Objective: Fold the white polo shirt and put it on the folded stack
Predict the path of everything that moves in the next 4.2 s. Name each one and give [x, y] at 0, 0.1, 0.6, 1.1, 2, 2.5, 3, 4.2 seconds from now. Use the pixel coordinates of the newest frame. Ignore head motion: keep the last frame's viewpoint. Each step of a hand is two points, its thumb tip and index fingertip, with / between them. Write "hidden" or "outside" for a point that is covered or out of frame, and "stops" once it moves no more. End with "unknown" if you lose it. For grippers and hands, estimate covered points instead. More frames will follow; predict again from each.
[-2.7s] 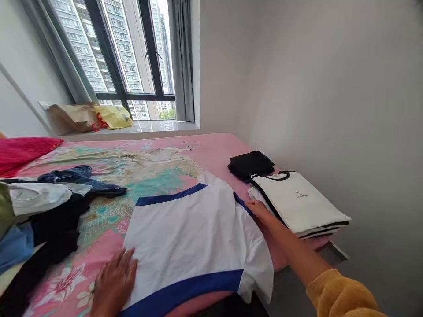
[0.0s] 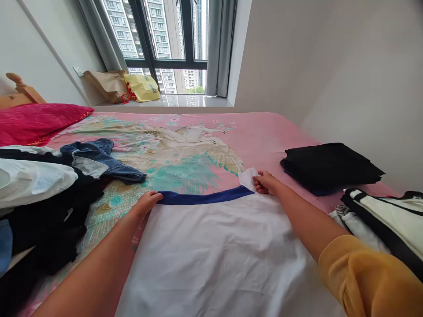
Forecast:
white polo shirt with blue trim: [221, 260] [220, 258] [217, 245] [216, 244] [230, 255] [238, 298] outside [225, 270]
left hand: [164, 196]/[161, 197] [163, 195]/[161, 196] [149, 183]/[148, 178] [180, 207]/[184, 198] outside outside outside [183, 256]/[187, 233]
right hand: [252, 179]/[254, 175] [253, 176]/[254, 175] [249, 156]/[249, 156] [224, 187]/[222, 180] outside outside outside [252, 252]/[247, 227]

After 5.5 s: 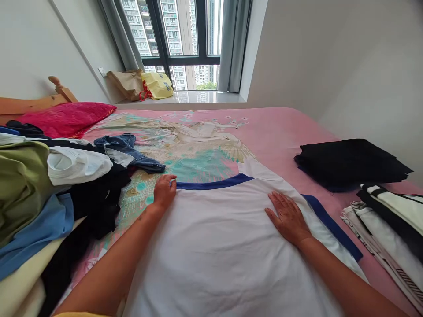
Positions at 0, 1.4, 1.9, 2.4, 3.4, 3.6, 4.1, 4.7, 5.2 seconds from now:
white polo shirt with blue trim: [228, 247] [233, 242] [231, 239] [234, 237] [246, 262] [249, 268] [249, 268] [250, 269] [242, 225]
left hand: [178, 183]/[180, 180] [215, 205]/[216, 194] [206, 201]/[207, 188] [200, 277]/[203, 239] outside outside outside outside [138, 282]/[147, 279]
right hand: [268, 209]/[269, 195] [238, 202]/[235, 189] [239, 201]/[235, 188] [270, 263]/[264, 231] outside outside outside outside/[360, 316] [351, 262]/[346, 269]

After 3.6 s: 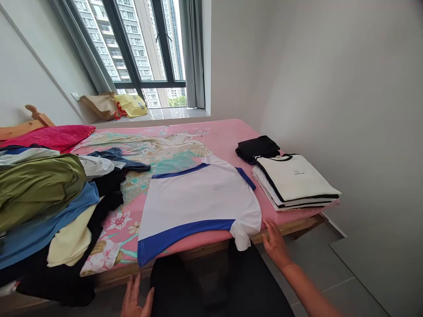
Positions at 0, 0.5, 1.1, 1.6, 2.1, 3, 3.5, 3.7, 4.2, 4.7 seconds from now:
white polo shirt with blue trim: [200, 197] [200, 197] [200, 199] [198, 185] [197, 187] [197, 186] [198, 188] [197, 187] [198, 186] [201, 186]
left hand: [147, 288]/[137, 268] [125, 267]/[139, 247] [132, 251]/[150, 235] [146, 218]/[149, 221] [150, 217]/[148, 225] [148, 219]/[143, 222] unknown
right hand: [265, 233]/[264, 218] [265, 212]/[251, 207] [256, 214]/[245, 207] [245, 189]/[246, 195] [244, 189]/[248, 194] [244, 190]/[248, 195] [247, 191]/[249, 195] [247, 192]/[249, 196] [233, 196]/[231, 194] [223, 209]/[220, 198]

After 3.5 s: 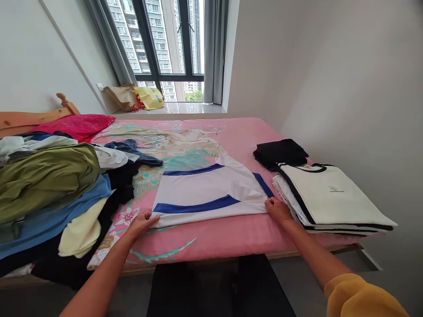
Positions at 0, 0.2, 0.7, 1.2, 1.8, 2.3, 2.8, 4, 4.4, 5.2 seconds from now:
right hand: [266, 201]/[267, 205] [266, 201]/[268, 206] [251, 207]/[248, 202] [237, 218]/[234, 205] [246, 219]/[247, 205] [248, 217]/[246, 205] [241, 220]/[233, 207] [240, 217]/[233, 200] [240, 215]/[233, 200] [245, 197]/[240, 190]

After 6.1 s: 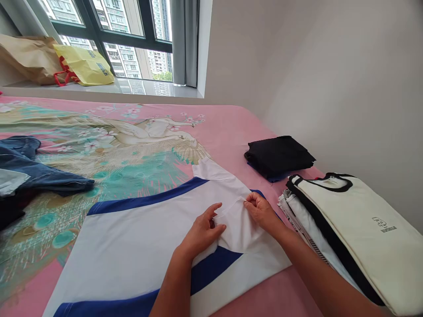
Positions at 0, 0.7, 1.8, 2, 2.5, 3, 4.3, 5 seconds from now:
white polo shirt with blue trim: [178, 238] [177, 239] [177, 243] [179, 243] [184, 241] [182, 246] [188, 237] [183, 242]
left hand: [223, 227]/[222, 204] [231, 222]/[238, 219] [245, 236]/[239, 213] [243, 231]/[239, 211] [234, 231]/[234, 212] [219, 221]/[214, 205] [111, 211]/[109, 200] [102, 219]/[108, 203]
right hand: [244, 202]/[246, 204] [254, 202]/[253, 211] [279, 235]/[282, 242] [274, 235]/[267, 230] [239, 234]/[233, 216] [223, 217]/[224, 201] [209, 175]/[215, 161] [210, 167]/[209, 165]

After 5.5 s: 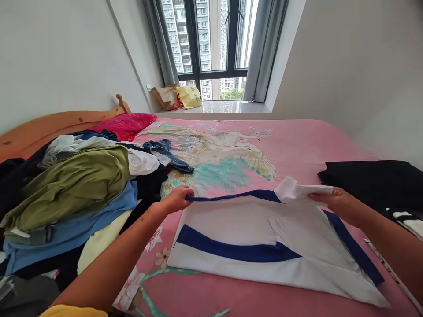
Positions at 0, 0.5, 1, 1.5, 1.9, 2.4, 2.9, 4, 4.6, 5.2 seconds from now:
white polo shirt with blue trim: [264, 233] [260, 244] [257, 235] [260, 235] [264, 237] [274, 237] [255, 227] [250, 230] stops
left hand: [190, 201]/[194, 200] [184, 225]/[193, 224] [248, 247]/[255, 224] [283, 225]/[285, 212] [291, 246]/[297, 227] [324, 223]/[320, 221] [311, 236]/[308, 220] [291, 209]/[298, 207] [305, 222]/[297, 206] [307, 222]/[295, 204]
right hand: [308, 194]/[301, 192] [323, 235]/[315, 233] [330, 256]/[313, 245] [336, 249]/[325, 238] [342, 247]/[330, 237] [355, 237]/[342, 230] [295, 217]/[289, 214] [315, 202]/[310, 198] [337, 198]/[331, 197] [315, 204]/[311, 207]

